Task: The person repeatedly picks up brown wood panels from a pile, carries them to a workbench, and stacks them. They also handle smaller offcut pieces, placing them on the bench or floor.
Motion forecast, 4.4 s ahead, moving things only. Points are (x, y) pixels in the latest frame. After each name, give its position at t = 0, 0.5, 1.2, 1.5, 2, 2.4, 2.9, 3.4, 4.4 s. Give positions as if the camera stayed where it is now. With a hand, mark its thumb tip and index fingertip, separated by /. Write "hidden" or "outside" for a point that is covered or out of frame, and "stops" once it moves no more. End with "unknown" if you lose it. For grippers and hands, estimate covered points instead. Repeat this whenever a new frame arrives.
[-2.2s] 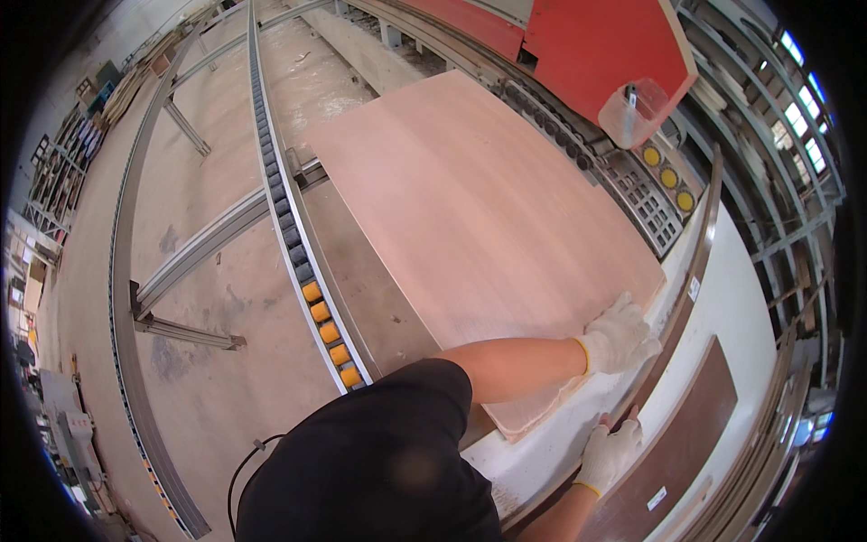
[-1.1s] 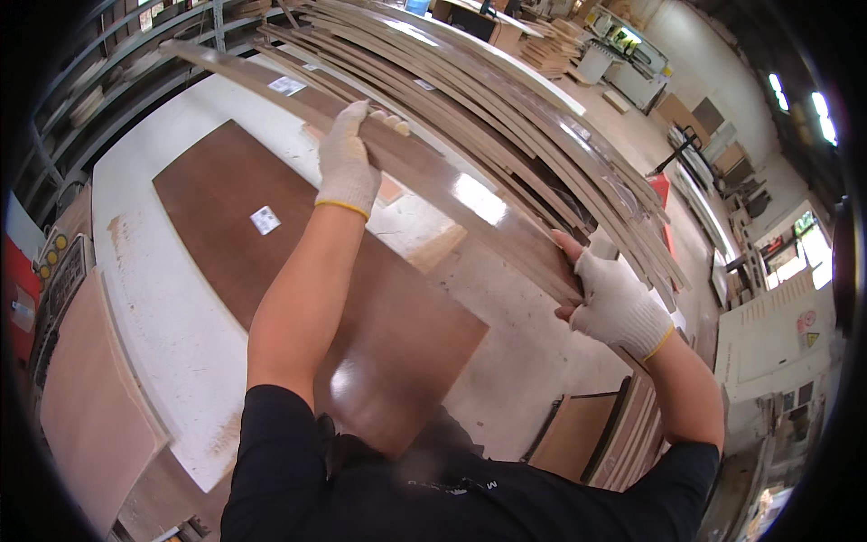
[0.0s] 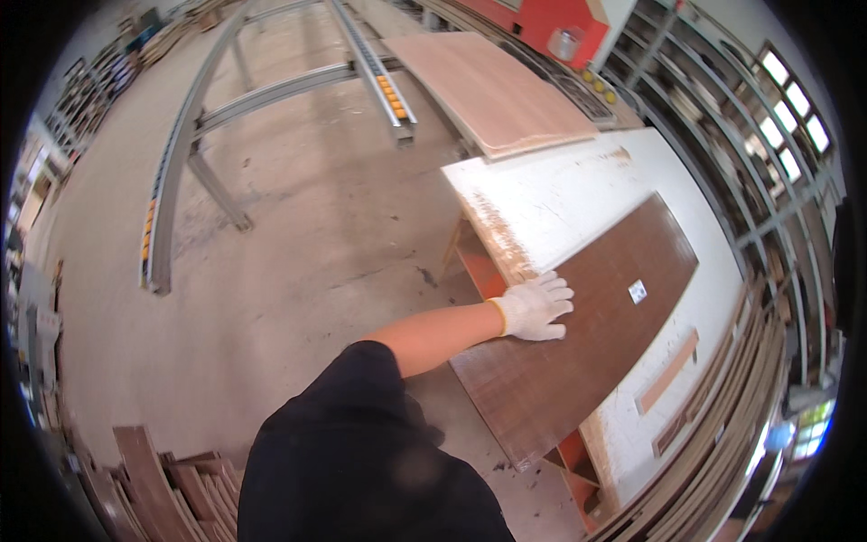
wide brown wood panel: (589, 322) (583, 334) (579, 331) (579, 331) (587, 335) (583, 330) (524, 447) outside outside
left hand: (560, 333)/(563, 311) (492, 321)/(480, 289) (238, 16)/(224, 8) (363, 109)/(358, 91) (472, 293)/(468, 320) (474, 395)/(474, 395) (559, 316)/(566, 350) outside (265, 541)/(272, 533)
right hand: outside outside (725, 518)/(730, 515) (627, 488)/(646, 469) outside (500, 468)/(507, 439) (358, 488)/(383, 521) (135, 400)/(154, 441) (164, 490)/(166, 486)

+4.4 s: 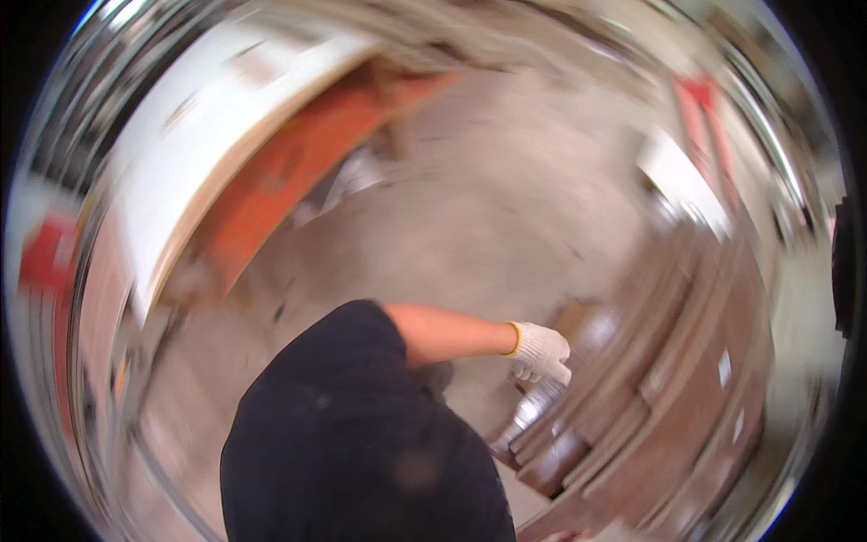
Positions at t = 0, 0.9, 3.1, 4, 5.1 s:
wide brown wood panel: (637, 420) hidden (618, 491) hidden hidden
longer brown strip with loose edge tape: hidden (279, 23) hidden outside hidden
shorter brown strip with loose edge tape: hidden (248, 23) hidden outside hidden
left hand: (559, 377)/(546, 372) (227, 296)/(227, 295) outside/(616, 534) outside unknown
right hand: (584, 496)/(579, 494) (303, 41)/(311, 24) unknown

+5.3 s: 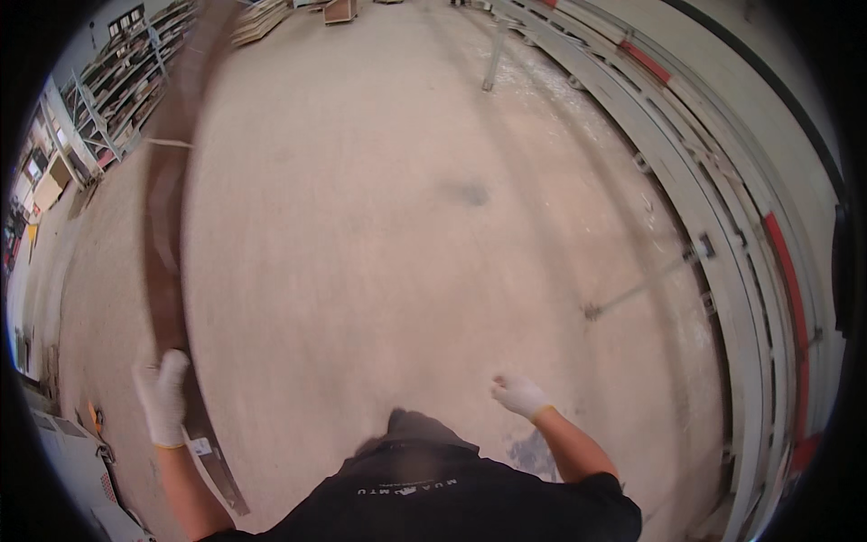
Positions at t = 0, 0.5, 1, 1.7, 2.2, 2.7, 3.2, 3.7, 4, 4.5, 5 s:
longer brown strip with loose edge tape: (168, 257) (353, 107) (392, 53) (423, 4) (434, 2) outside outside outside outside outside outside
shorter brown strip with loose edge tape: (165, 291) (340, 113) (371, 59) (406, 21) (417, 19) (423, 5) outside outside outside outside outside
left hand: (173, 352)/(173, 332) (331, 117)/(334, 134) (362, 57)/(364, 64) (396, 18)/(397, 23) (407, 16)/(407, 20) (418, 2)/(418, 8) outside outside outside outside outside
right hand: (488, 391)/(492, 381) (454, 161)/(458, 163) (415, 8)/(414, 10) outside outside outside outside outside outside outside outside

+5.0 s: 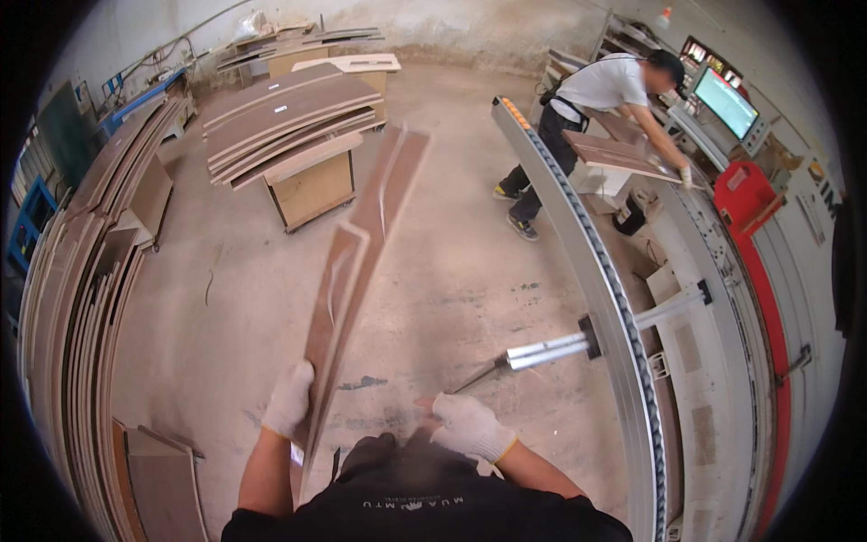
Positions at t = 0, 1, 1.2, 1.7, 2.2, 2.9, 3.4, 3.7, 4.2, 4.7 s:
longer brown strip with loose edge tape: (359, 264) (373, 25) (360, 46) (348, 82) (358, 85) (340, 88) (361, 90) (377, 104) (414, 112) (416, 127)
shorter brown strip with loose edge tape: (325, 332) (331, 49) (336, 79) (328, 115) (327, 119) (317, 120) (330, 127) (324, 113) stops
left hand: (305, 362)/(312, 369) (345, 28)/(346, 43) (346, 55)/(342, 66) (340, 95)/(327, 111) (336, 100)/(324, 110) (328, 111)/(320, 108) (325, 119)/(325, 107) (322, 106)/(318, 99) (322, 115)/(322, 106) (320, 114)/(321, 105)
right hand: (430, 421)/(422, 404) (396, 213)/(401, 214) (379, 191)/(383, 191) (389, 176)/(394, 180) (385, 166)/(391, 171) (392, 160)/(397, 164) (399, 105)/(397, 109) (425, 103)/(419, 108) (486, 84)/(484, 91) (495, 101)/(494, 104)

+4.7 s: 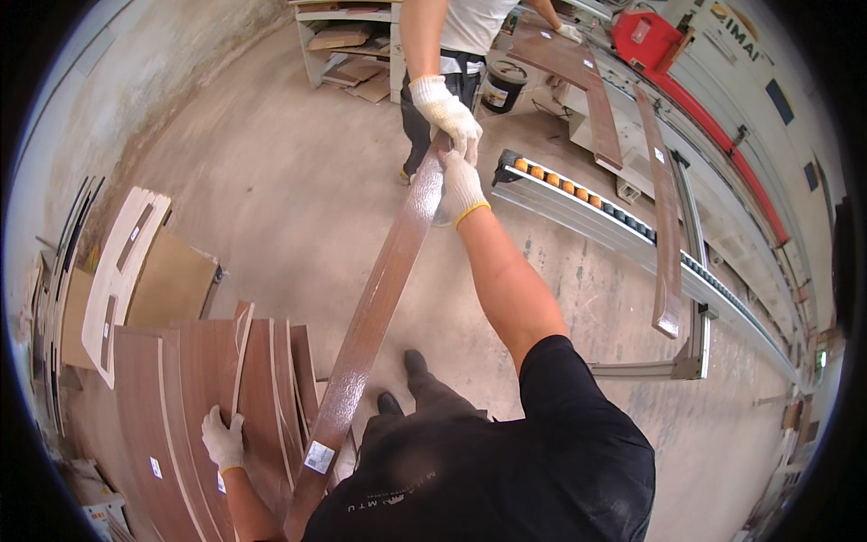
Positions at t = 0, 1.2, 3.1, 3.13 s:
longer brown strip with loose edge tape: (379, 298) (576, 122) hidden hidden
shorter brown strip with loose edge tape: (228, 400) (225, 428) stops
brown wood plank with label: (665, 210) (664, 230) (276, 487) (274, 486)
left hand: (237, 419)/(213, 407) (521, 411)/(504, 382) outside outside
right hand: (442, 151)/(434, 153) (658, 260)/(647, 258) (286, 464)/(289, 462) (285, 465)/(291, 464)

